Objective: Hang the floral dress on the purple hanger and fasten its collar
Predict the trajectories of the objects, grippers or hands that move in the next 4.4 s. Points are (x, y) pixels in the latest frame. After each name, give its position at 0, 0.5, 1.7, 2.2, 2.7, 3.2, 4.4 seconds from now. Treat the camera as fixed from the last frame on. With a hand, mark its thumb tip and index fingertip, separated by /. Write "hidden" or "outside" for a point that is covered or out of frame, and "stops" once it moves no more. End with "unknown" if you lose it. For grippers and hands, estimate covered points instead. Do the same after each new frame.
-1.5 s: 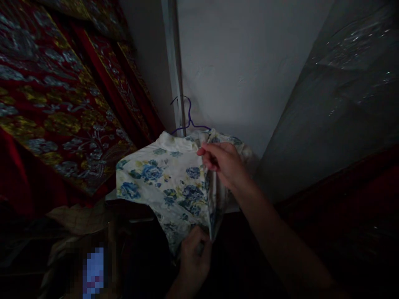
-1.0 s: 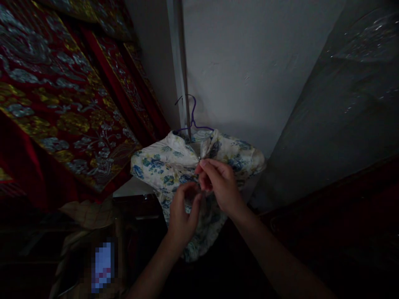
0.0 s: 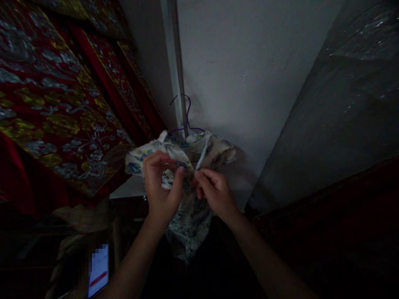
white floral dress: (187, 189) (184, 187) (187, 186) (195, 216) (193, 238) (180, 216) (172, 206)
left hand: (184, 170)/(172, 159) (193, 192)/(195, 191) unknown
right hand: (194, 172)/(193, 186) (194, 149)/(195, 160) (179, 196)/(184, 209) (202, 201)/(200, 214) (185, 209)/(191, 205) (203, 177)/(195, 174) (211, 187)/(202, 182)

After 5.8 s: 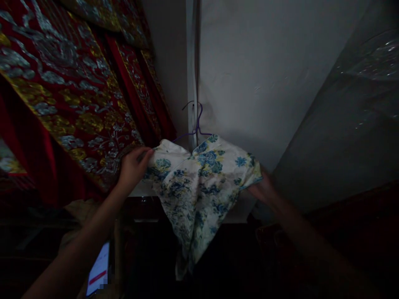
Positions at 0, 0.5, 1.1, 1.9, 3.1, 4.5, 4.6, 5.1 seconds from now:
white floral dress: (198, 191) (199, 184) (163, 261) (188, 186) (192, 188) (193, 196) (194, 194) (183, 191)
purple wire hanger: (198, 134) (202, 124) (161, 208) (190, 110) (192, 134) stops
left hand: (151, 152)/(153, 153) (157, 150)/(163, 138) (176, 210)/(188, 217) (170, 190)/(176, 170) (203, 226)/(204, 218) (191, 162)/(193, 149) (198, 148)/(201, 146) unknown
right hand: (243, 156)/(229, 162) (251, 156)/(243, 163) (217, 222)/(205, 218) (250, 125)/(244, 134) (206, 227)/(205, 227) (211, 146)/(209, 153) (208, 147)/(208, 154) (194, 205)/(198, 212)

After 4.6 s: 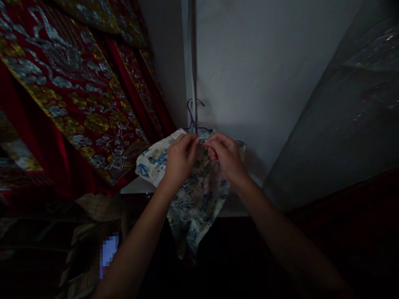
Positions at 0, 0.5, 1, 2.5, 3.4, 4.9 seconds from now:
white floral dress: (195, 184) (185, 183) (201, 198) (191, 200) (190, 195) (193, 186)
right hand: (207, 141)/(207, 147) (196, 195)/(200, 202) (215, 208)/(204, 211) (222, 172)/(217, 167) (219, 165)/(221, 169) (245, 140)/(231, 146)

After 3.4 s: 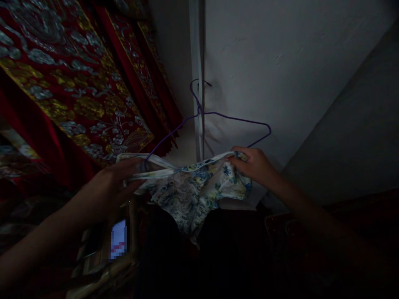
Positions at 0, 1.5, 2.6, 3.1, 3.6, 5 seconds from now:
white floral dress: (193, 191) (197, 181) (163, 216) (185, 178) (192, 182) (201, 178)
purple wire hanger: (201, 115) (193, 115) (200, 155) (198, 113) (206, 118) (206, 118)
left hand: (143, 184)/(149, 173) (161, 135)/(161, 131) (188, 167)/(189, 152) (177, 186)/(176, 181) (191, 209)/(188, 197) (211, 218)/(213, 220)
right hand: (228, 158)/(230, 163) (261, 129)/(242, 136) (217, 183)/(228, 150) (226, 157)/(235, 122) (210, 208)/(206, 219) (210, 217)/(213, 235)

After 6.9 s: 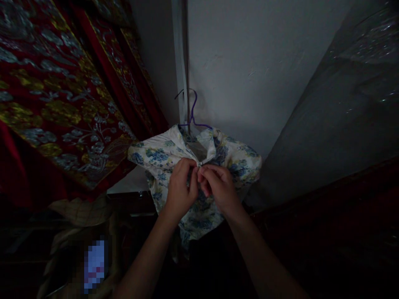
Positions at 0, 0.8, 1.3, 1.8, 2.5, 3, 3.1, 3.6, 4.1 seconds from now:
white floral dress: (195, 184) (195, 185) (189, 181) (190, 181) (189, 178) (193, 184) (194, 182) (193, 179) (197, 176)
left hand: (196, 169)/(199, 172) (188, 161)/(192, 170) (181, 165)/(186, 167) (185, 165)/(186, 169) (200, 188)/(201, 193) (189, 170)/(186, 156) (188, 158)/(184, 139) (204, 169)/(211, 168) (212, 164)/(208, 172)
right hand: (200, 169)/(201, 181) (199, 172)/(202, 184) (203, 184)/(204, 197) (202, 191)/(205, 205) (205, 153)/(205, 162) (200, 159)/(199, 171) (198, 164)/(197, 176) (204, 171)/(209, 186) (207, 174)/(211, 190)

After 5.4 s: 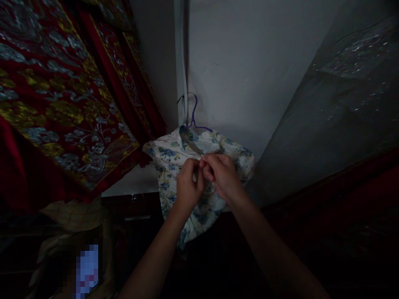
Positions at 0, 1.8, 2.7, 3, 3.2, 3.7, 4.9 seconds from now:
white floral dress: (196, 183) (203, 223) (179, 205) (185, 208) (189, 196) (193, 197) (194, 186)
left hand: (199, 168)/(202, 170) (213, 200)/(217, 200) (156, 223)/(156, 225) (148, 205)/(149, 202) (146, 175)/(150, 166) (163, 148)/(169, 145) (153, 140)/(153, 144)
right hand: (202, 156)/(201, 167) (205, 187)/(198, 182) (197, 151)/(192, 146) (211, 168)/(205, 162) (222, 168)/(214, 163) (235, 163)/(236, 143) (237, 143)/(231, 143)

